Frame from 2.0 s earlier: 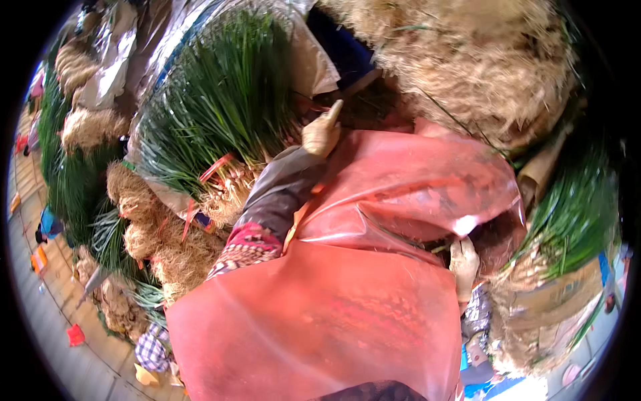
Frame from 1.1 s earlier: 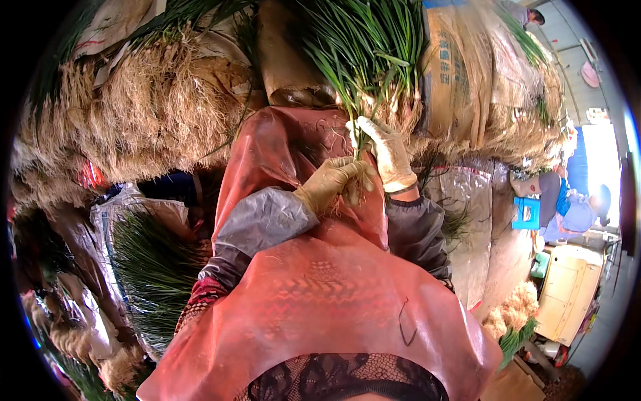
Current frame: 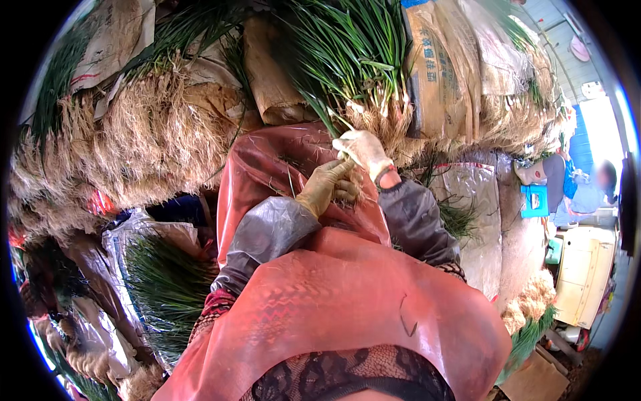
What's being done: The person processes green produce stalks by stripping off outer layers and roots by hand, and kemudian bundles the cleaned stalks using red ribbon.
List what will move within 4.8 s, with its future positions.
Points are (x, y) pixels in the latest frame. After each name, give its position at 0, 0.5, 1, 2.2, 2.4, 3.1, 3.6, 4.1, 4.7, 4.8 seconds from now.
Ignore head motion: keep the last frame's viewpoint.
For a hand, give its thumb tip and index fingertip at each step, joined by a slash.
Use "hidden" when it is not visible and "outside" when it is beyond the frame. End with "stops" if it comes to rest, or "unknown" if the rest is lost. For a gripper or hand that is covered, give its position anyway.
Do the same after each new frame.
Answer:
bunch of green onions: (333, 130) (322, 134) (289, 133) (298, 146) (308, 146) (327, 111) (332, 116) (342, 120) (322, 133) (329, 137)
left hand: (350, 163)/(354, 171) (334, 168)/(343, 174) (322, 139)/(338, 147) (330, 154)/(342, 158) (330, 156)/(342, 160) (355, 124)/(367, 127) (360, 129)/(371, 133) (366, 144)/(369, 152) (347, 139)/(354, 150) (352, 146)/(355, 157)
right hand: (336, 142)/(341, 148) (368, 164)/(376, 167) (344, 113)/(336, 119) (322, 134)/(315, 141) (318, 129)/(320, 130) (395, 101)/(401, 98) (378, 111)/(388, 98) (374, 127)/(376, 129) (354, 122)/(348, 132) (351, 129)/(346, 134)

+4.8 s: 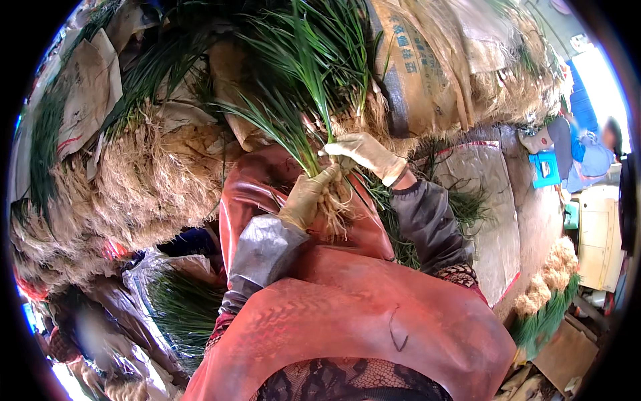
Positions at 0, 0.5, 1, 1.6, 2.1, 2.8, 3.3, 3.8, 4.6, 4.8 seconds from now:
bunch of green onions: (309, 158) (307, 160) (274, 146) (310, 140) (295, 154) (256, 164) (306, 146) (264, 170) (263, 175) (269, 164)
left hand: (333, 164)/(340, 174) (342, 185)/(343, 187) (302, 170)/(306, 188) (338, 152)/(342, 159) (314, 165)/(331, 170) (290, 196)/(300, 205) (328, 158)/(337, 163) (281, 184)/(300, 170) (282, 198)/(299, 202) (296, 167)/(311, 183)
right hand: (330, 146)/(327, 150) (329, 141)/(336, 144) (355, 160)/(374, 157) (333, 129)/(344, 121) (370, 101)/(375, 105) (337, 68)/(351, 73) (332, 142)/(325, 140) (303, 137)/(317, 135) (346, 167)/(353, 163) (340, 117)/(363, 119)

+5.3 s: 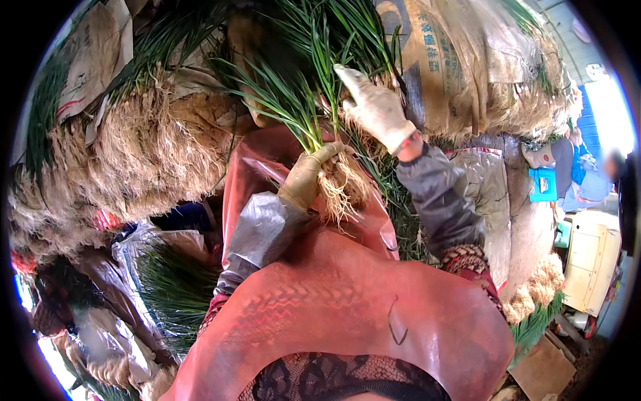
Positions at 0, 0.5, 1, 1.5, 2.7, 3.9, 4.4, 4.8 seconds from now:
bunch of green onions: (311, 135) (299, 145) (290, 124) (313, 115) (302, 119) (268, 137) (294, 130) (287, 142)
left hand: (334, 145)/(346, 151) (317, 155)/(335, 157) (320, 150)/(334, 154) (336, 123)/(345, 119) (324, 131)/(335, 130) (283, 150)/(307, 129) (313, 137)/(321, 136) (307, 155)/(315, 152)
right hand: (343, 97)/(338, 69) (345, 112)/(341, 106) (396, 193)/(400, 192) (347, 124)/(362, 128) (341, 118)/(346, 122) (375, 165)/(385, 162) (322, 119)/(328, 121) (386, 170)/(387, 154)

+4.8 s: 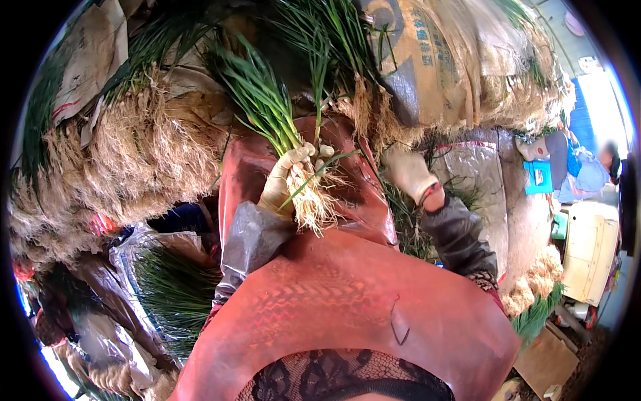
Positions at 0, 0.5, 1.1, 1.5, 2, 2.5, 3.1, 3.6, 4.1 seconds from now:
bunch of green onions: (284, 137) (288, 133) (283, 131) (279, 125) (301, 143) (290, 149) (308, 117) (281, 123) (290, 131)
left hand: (305, 149)/(312, 147) (307, 141)/(305, 146) (295, 143)/(317, 136) (302, 135)/(316, 131) (309, 152)/(323, 156) (286, 169)/(313, 154) (329, 131)/(336, 132) (291, 144)/(315, 122) (314, 145)/(330, 141)
right hand: (384, 165)/(385, 148) (338, 105)/(329, 86) (407, 212)/(407, 209) (360, 86)/(369, 89) (319, 117)/(314, 123) (368, 147)/(380, 149) (334, 107)/(339, 104) (369, 164)/(380, 161) (381, 73)/(367, 70)

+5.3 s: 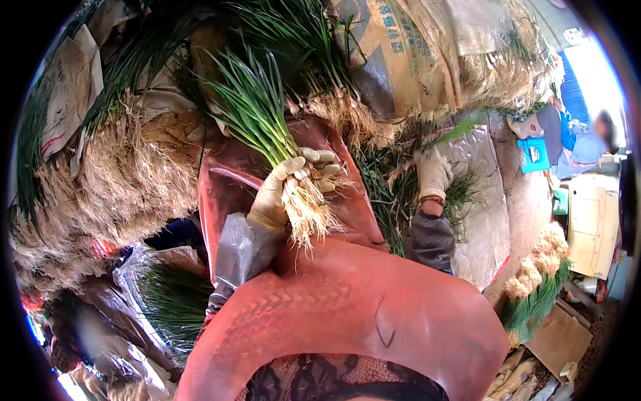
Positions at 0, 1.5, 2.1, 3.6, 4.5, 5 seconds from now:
bunch of green onions: (277, 147) (250, 175) (254, 150) (261, 161) stops
left hand: (298, 158)/(315, 152) (251, 186)/(273, 179) (278, 163)/(287, 155) (278, 173)/(294, 174) (273, 169)/(277, 170) (267, 178)/(282, 174)
right hand: (413, 145)/(421, 137) (388, 145)/(389, 148) (324, 119)/(331, 119) (334, 114)/(340, 113) (298, 129)/(300, 130) (509, 124)/(500, 99)

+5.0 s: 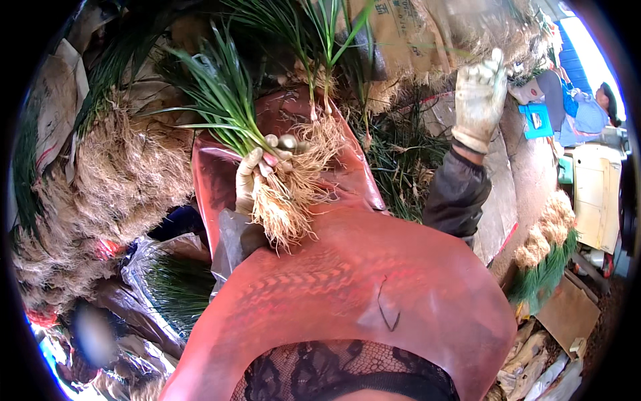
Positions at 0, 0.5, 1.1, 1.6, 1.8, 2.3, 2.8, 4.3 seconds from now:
bunch of green onions: (248, 138) (256, 143) (272, 143) (261, 147) (251, 132) (278, 107) (272, 112) (228, 140)
left hand: (255, 150)/(271, 144) (265, 156)/(283, 151) (283, 155)/(301, 156) (261, 164)/(287, 134) (259, 144)/(278, 136) (294, 114)/(307, 113) (283, 122)/(301, 122) (236, 149)/(263, 137)
right hand: (505, 77)/(493, 52) (358, 131)/(360, 132) (304, 122)/(302, 130) (336, 103)/(351, 103) (326, 89)/(330, 94) (304, 87)/(301, 90) (299, 93)/(299, 98) (309, 51)/(314, 57)

